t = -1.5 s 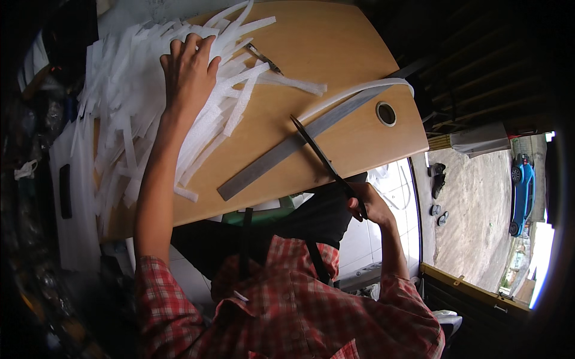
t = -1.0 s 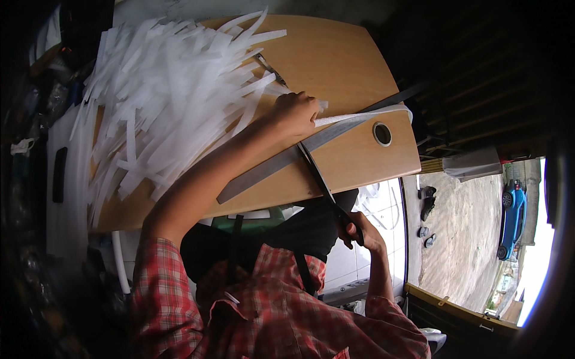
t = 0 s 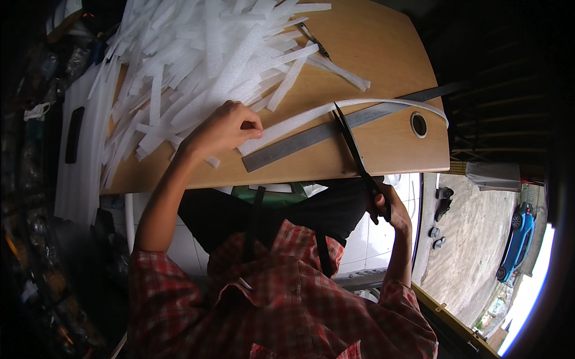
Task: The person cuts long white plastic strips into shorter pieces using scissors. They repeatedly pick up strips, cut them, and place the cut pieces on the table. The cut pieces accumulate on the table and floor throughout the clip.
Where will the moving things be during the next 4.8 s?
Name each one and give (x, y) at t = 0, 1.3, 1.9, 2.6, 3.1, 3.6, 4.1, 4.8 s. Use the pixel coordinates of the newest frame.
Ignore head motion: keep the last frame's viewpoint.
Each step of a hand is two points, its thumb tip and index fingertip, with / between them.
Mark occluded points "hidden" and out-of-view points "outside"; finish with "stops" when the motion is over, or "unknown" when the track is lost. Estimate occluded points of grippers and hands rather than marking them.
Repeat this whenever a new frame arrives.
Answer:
long narrow white plastic strip: (341, 103) (369, 102) (380, 104) (427, 105) (414, 90) (371, 88) (360, 84) (371, 71)
left hand: (259, 135)/(256, 131) (327, 109)/(324, 110) (327, 112)/(321, 110) (399, 108)/(403, 98) (369, 73)/(371, 71) (267, 122)/(264, 122) (270, 126)/(277, 113) (307, 104)/(308, 99)
right hand: (382, 200)/(361, 192) (383, 201)/(371, 203) (369, 198)/(362, 191) (359, 196)/(356, 184) (379, 194)/(360, 192) (376, 189)/(357, 177) (373, 193)/(360, 183) (372, 194)/(359, 187)

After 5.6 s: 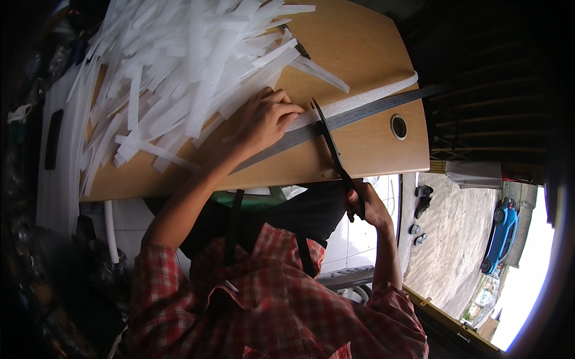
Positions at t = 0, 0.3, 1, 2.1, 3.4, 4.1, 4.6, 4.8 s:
long narrow white plastic strip: (346, 104) (337, 103) (332, 105) (368, 93) (332, 106) stops
left hand: (294, 114)/(298, 108) (282, 121)/(291, 114) (276, 127)/(288, 120) (316, 102)/(313, 95) (243, 135)/(243, 131) (227, 146)/(230, 137) (232, 147)/(242, 138) (241, 142)/(238, 133)
right hand: (352, 196)/(338, 182) (350, 191)/(338, 176) (345, 191)/(337, 176) (356, 201)/(343, 210) (354, 198)/(345, 207) (352, 196)/(342, 202) stops

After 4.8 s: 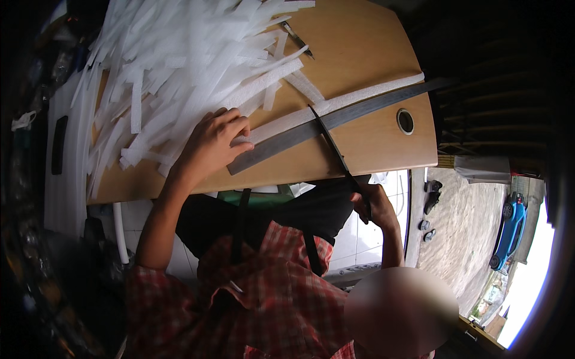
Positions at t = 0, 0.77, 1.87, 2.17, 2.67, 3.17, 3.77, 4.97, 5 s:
large black scissors: (346, 171) (351, 185) (347, 175) (349, 172) (348, 169) (349, 170) (350, 171) (347, 177) (346, 176)
long narrow white plastic strip: (332, 104) (371, 90) (340, 93) (330, 100) (321, 111) (314, 110) (318, 111) hidden hidden
left hand: (244, 141)/(241, 132) (325, 105)/(316, 96) (277, 111)/(271, 112) (254, 125)/(249, 127) (241, 137)/(238, 139) (233, 143)/(231, 140) (231, 143)/(234, 136) (261, 40)/(252, 20) (253, 33)/(241, 14)
right hand: (350, 197)/(350, 200) (362, 210)/(354, 221) (359, 199)/(353, 211) (361, 197)/(355, 208) (358, 193)/(348, 193) (358, 191)/(350, 196) (354, 191)/(349, 191) (371, 216)/(341, 219) (370, 213)/(340, 218)

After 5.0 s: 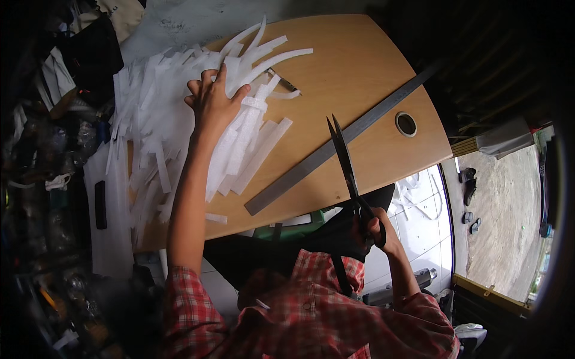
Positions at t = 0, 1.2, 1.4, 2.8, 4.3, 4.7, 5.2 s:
large black scissors: (354, 193) (369, 200) (380, 204) (372, 243) (395, 240) (454, 228) (493, 195)
long wide white plastic strip: hidden hidden hidden hidden hidden (468, 180) (504, 119)
left hand: (243, 86)/(228, 72) outside/(510, 242) (444, 315)/(525, 192) (394, 173)/(403, 165) (394, 176)/(407, 169) (408, 172)/(414, 163) (448, 146)/(449, 99)
right hand: (378, 224)/(360, 232) (385, 225)/(366, 233) (395, 230)/(372, 234) (365, 242)/(366, 258) (387, 243)/(384, 255) (444, 231)/(438, 246) (472, 208)/(473, 223)

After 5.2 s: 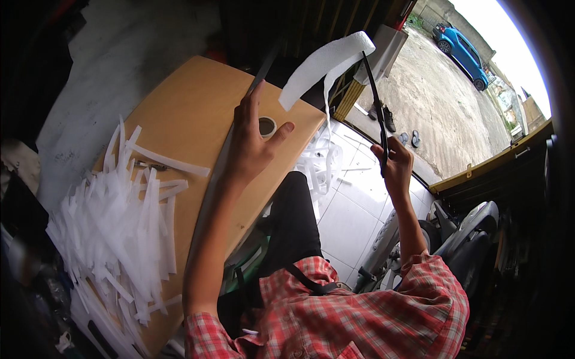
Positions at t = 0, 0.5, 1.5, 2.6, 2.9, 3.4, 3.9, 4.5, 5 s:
large black scissors: (380, 117) (345, 87) (307, 3) (350, 66) (375, 79) (404, 79) (354, 113) (246, 240) (208, 254)
long wide white plastic strip: (341, 49) (276, 50) (221, 47) (215, 124) (237, 134) (220, 149) (197, 159) (193, 164) (179, 181)
left hand: (291, 124)/(265, 86) (235, 119)/(216, 114) (173, 155)/(163, 151) (177, 213)/(173, 211) (188, 216)/(184, 219) (178, 224)/(177, 228) (170, 221)/(171, 226) (165, 226)/(171, 230) (153, 245)/(157, 250)
right hand: (367, 146)/(382, 154) (343, 115)/(353, 129) (298, 17)/(328, 26) (338, 59)/(356, 73) (372, 79)/(387, 91) (404, 78)/(413, 93) (384, 118)/(360, 142) (271, 258)/(278, 252) (225, 268)/(246, 261)

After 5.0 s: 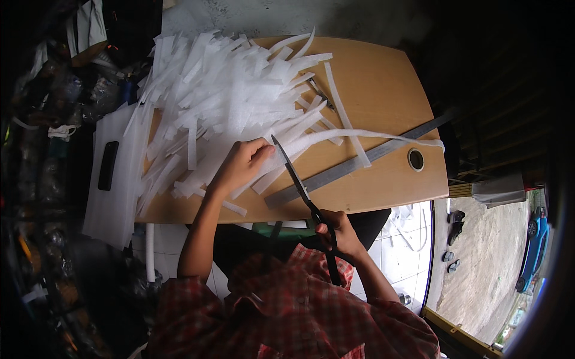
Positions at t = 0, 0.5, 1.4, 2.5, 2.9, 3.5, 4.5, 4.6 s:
large black scissors: (308, 201) (330, 210) (308, 204) (332, 222) (313, 212) (320, 222) (306, 213) (304, 218)
long wide white plastic strip: (346, 133) (365, 150) (350, 136) (371, 136) (366, 142) (370, 138) stops
left hand: (271, 149)/(267, 155) (283, 116)/(281, 98) (262, 167)/(257, 175) (301, 148)/(299, 147) (272, 160)/(270, 161) (285, 149)/(285, 129) (244, 148)/(242, 149) (231, 129)/(227, 123)
right hand: (318, 227)/(323, 232) (350, 242)/(327, 244) (316, 239)/(319, 229) (345, 262)/(333, 249) (316, 243)/(319, 234) (335, 260)/(326, 250) (311, 245)/(315, 236) (314, 252)/(314, 240)

